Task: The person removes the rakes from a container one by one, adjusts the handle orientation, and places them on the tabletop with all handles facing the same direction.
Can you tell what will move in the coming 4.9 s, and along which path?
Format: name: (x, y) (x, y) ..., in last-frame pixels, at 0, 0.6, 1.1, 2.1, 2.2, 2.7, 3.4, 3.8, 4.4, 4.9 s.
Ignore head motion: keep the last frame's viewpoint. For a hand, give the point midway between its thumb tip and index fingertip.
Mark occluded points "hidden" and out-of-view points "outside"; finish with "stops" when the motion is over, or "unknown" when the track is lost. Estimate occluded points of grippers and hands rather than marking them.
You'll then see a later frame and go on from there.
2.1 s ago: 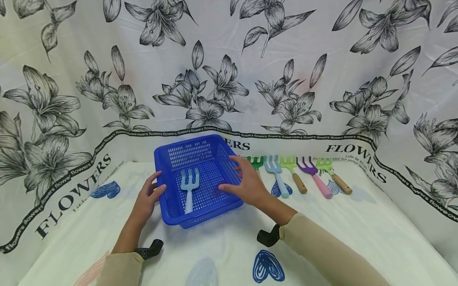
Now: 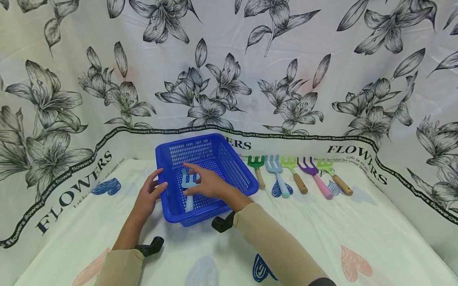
light blue toy rake: (190, 187) (190, 187) (192, 187) (195, 181) (195, 178) (193, 173) (200, 174) (215, 175) (240, 164) (253, 164)
right hand: (176, 178) (174, 193) (178, 200) (179, 193) (181, 189) (187, 173) (203, 166) (224, 164) (255, 156) (276, 153)

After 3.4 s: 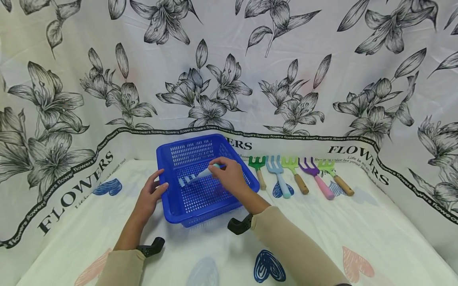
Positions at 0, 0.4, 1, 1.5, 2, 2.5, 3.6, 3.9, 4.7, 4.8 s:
light blue toy rake: (200, 175) (216, 176) (240, 164) (254, 164) (270, 161) (292, 166) (332, 168) (342, 170) (361, 176) (363, 176)
right hand: (203, 166) (225, 165) (255, 157) (277, 153) (296, 153) (309, 164) (347, 170) (355, 174) (374, 178) (375, 180)

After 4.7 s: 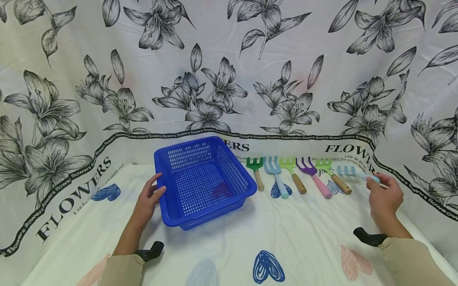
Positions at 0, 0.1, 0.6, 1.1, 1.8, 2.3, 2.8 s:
right hand: (370, 176) (371, 178) (373, 188) (375, 197) (378, 198) (360, 188) unknown

